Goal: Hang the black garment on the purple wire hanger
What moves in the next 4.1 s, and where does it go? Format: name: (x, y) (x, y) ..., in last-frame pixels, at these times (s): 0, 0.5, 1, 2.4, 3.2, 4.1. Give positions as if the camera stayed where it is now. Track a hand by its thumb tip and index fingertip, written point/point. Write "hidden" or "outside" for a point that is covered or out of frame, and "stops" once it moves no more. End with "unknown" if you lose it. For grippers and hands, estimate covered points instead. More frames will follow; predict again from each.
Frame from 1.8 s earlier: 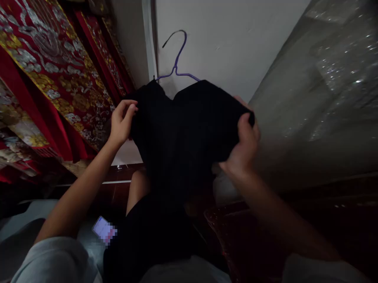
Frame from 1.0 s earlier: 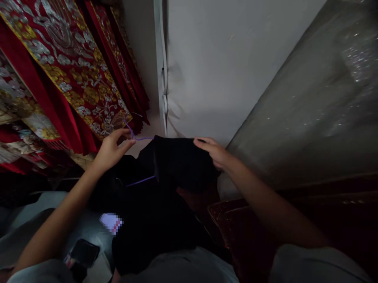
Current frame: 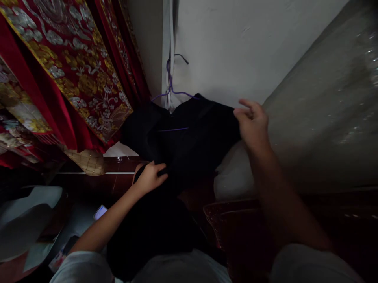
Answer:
black garment: (180, 141) (173, 144) (178, 144) (170, 148) (180, 176) (176, 156)
purple wire hanger: (171, 90) (171, 90) (171, 90) (171, 90) (171, 90) (188, 89)
left hand: (165, 172)/(163, 175) (168, 179)/(148, 163) (171, 183)/(173, 183) (133, 141)/(136, 149) (182, 169)/(177, 171) (143, 144)/(144, 145)
right hand: (234, 109)/(239, 101) (170, 169)/(171, 174) (175, 157)/(173, 163) (176, 162)/(177, 167) (193, 157)/(194, 160) (202, 121)/(209, 125)

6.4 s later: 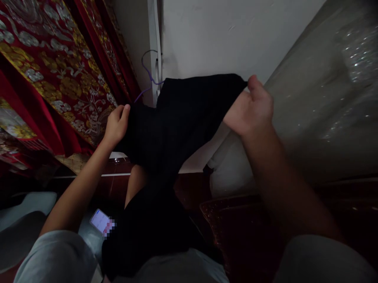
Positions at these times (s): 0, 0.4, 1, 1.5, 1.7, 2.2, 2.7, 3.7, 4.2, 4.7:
black garment: (174, 130) (167, 169) (128, 208) (154, 137) (151, 145) (147, 148) (169, 148) (171, 149) (156, 142) (167, 173)
purple wire hanger: (154, 83) (118, 121) (145, 145) (160, 79) (162, 93) stops
left hand: (128, 106)/(127, 119) (121, 126)/(124, 125) (164, 148)/(163, 144) (132, 151)/(125, 141) (124, 155)/(124, 152) (128, 175)/(117, 171) (167, 179)/(168, 176) (167, 128)/(172, 117) (97, 108)/(101, 109) (135, 163)/(136, 164)
right hand: (246, 80)/(213, 83) (198, 156)/(188, 159) (164, 161)/(165, 139) (182, 119)/(197, 91) (181, 133)/(190, 107) (163, 170)/(163, 178) (167, 172)/(170, 183) (177, 113)/(180, 126) (164, 146)/(169, 154) (171, 171)/(171, 178)

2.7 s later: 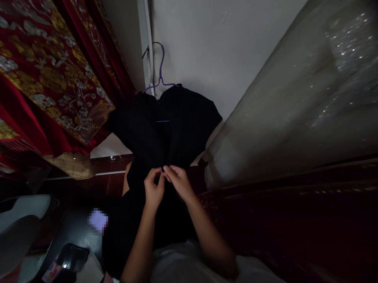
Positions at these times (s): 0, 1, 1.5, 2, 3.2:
black garment: (164, 141) (166, 142) (150, 135) (163, 167) (163, 167)
left hand: (163, 173)/(164, 170) (161, 120)/(166, 107) (84, 101)/(88, 103) (129, 159)/(130, 160) (148, 176)/(149, 175)
right hand: (163, 166)/(166, 177) (170, 103)/(174, 117) (159, 140)/(164, 147) (166, 165)/(167, 171) (167, 129)/(171, 120)

